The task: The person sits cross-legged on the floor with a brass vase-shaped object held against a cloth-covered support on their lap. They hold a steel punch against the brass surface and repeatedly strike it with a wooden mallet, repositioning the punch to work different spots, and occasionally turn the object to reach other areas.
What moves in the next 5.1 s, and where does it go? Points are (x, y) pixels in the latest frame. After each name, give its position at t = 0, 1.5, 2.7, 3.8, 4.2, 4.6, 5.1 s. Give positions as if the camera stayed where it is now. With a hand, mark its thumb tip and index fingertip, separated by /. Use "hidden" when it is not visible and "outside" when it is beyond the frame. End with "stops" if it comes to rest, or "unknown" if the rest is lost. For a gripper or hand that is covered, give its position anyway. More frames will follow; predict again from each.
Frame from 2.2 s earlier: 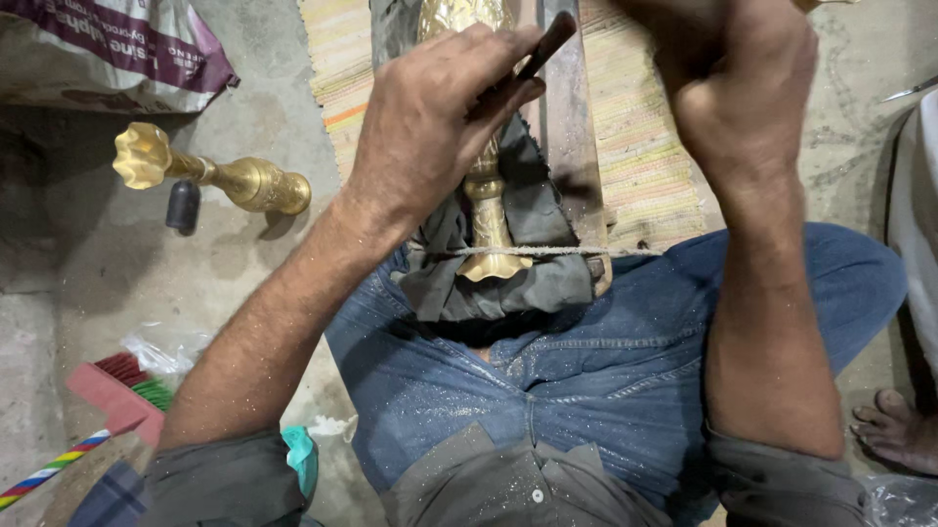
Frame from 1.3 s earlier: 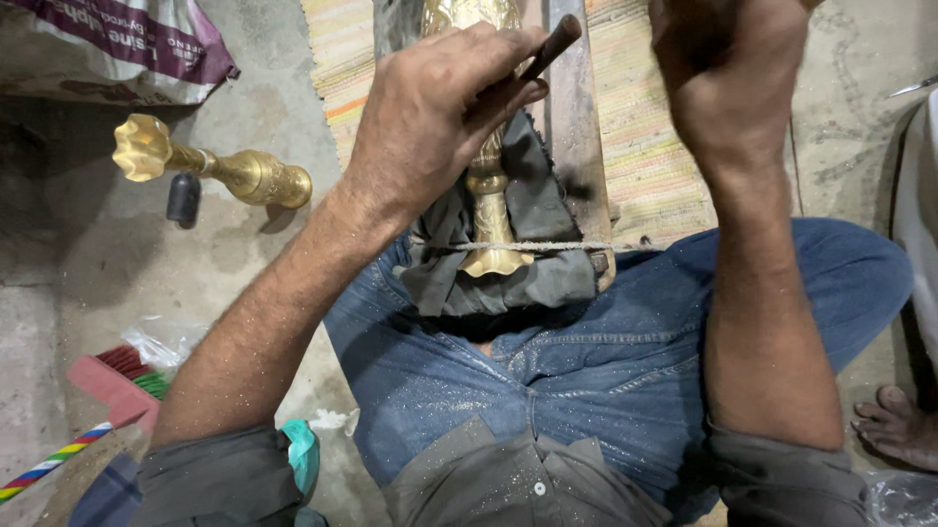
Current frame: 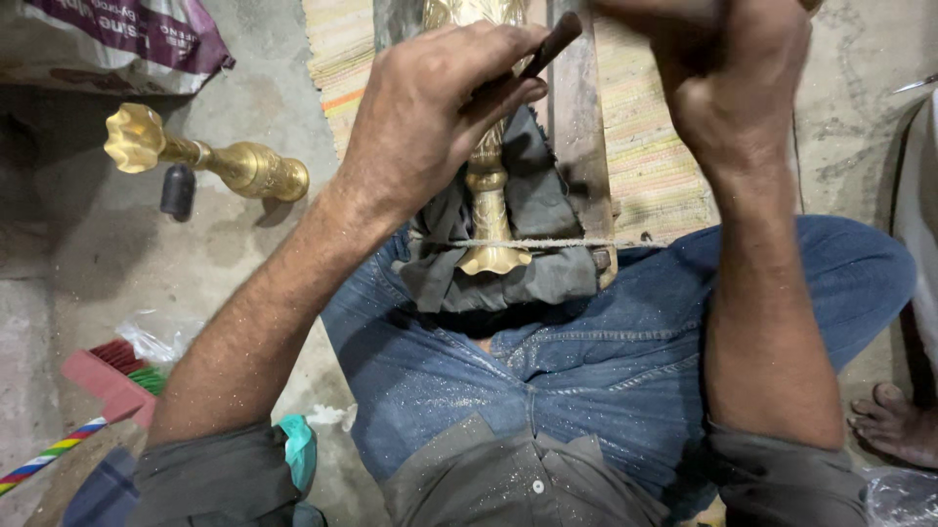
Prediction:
steel punch: (542, 54) (520, 87) (532, 85) (522, 104) (519, 112) (360, 99) (399, 111)
wooden mallet: (667, 18) (617, 41) (639, 34) (637, 51) (764, 31) outside outside
engraved brass vase: (487, 146) (487, 146) (487, 146) (487, 146) (487, 146) (487, 146) (480, 90)
left hand: (538, 95)/(537, 43) (524, 112)/(522, 60) (515, 122)/(521, 68) (516, 134)/(523, 88) (500, 140)/(506, 98) (402, 118)/(388, 83) (433, 131)/(401, 89)
right hand: (658, 22)/(685, 8) (689, 40)/(687, 45) (684, 38)/(692, 17) (682, 44)/(697, 30) (672, 28)/outside (550, 50)/outside (539, 74)/outside

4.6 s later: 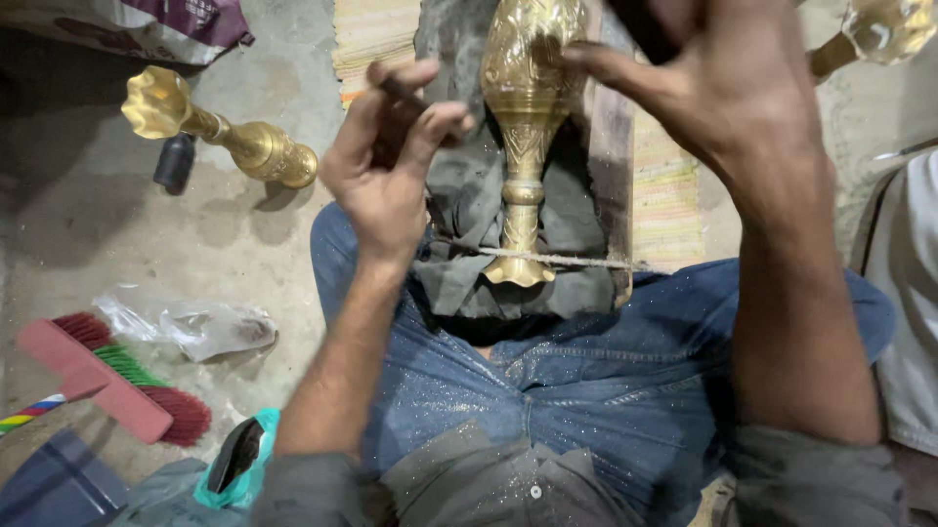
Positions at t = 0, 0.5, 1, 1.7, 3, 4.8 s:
steel punch: (406, 97) (439, 113) (483, 78) (489, 96) (500, 95) (509, 90)
wooden mallet: (645, 26) (626, 20) outside (569, 28) (560, 37) (557, 38)
engraved brass vase: (529, 117) (530, 105) (553, 138) stops
left hand: (445, 120)/(435, 85) (469, 137)/(444, 92) (513, 109)/(484, 63) (523, 107)/(499, 69) (523, 111)/(502, 79) (527, 116)/(504, 69)
right hand: (591, 76)/(665, 1) (574, 98)/outside (636, 47)/outside (697, 17)/(707, 7) (687, 36)/(705, 42) (674, 47)/(707, 46)

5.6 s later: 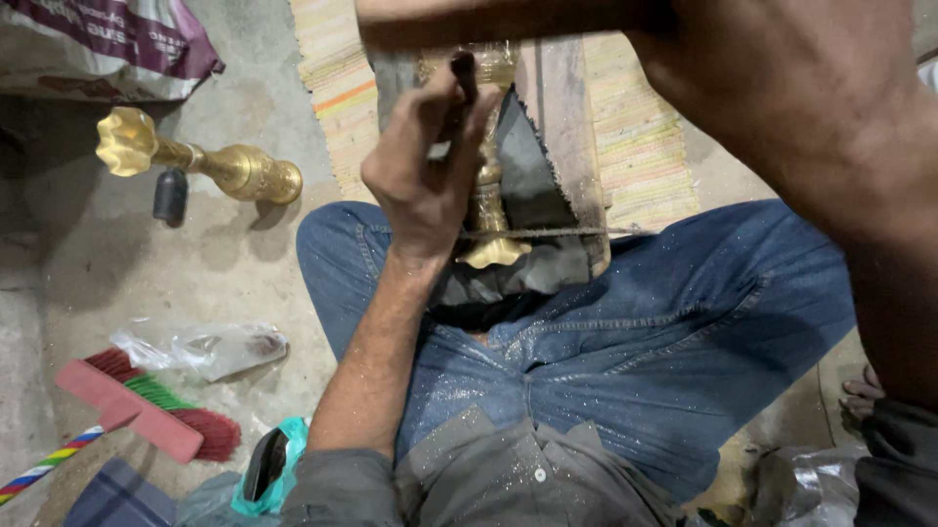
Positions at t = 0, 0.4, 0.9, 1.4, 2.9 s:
wooden mallet: (506, 19) (641, 22) (523, 39) (542, 46) (618, 33)
left hand: (487, 102)/(463, 67) (478, 97)/(448, 56) (482, 101)/(443, 55) (485, 104)/(454, 68) (490, 103)/(467, 65)
right hand: (630, 6)/(665, 9) (637, 29)/(663, 36) (647, 31)/(666, 31) (672, 37)/(685, 44) (679, 52)/(704, 68)

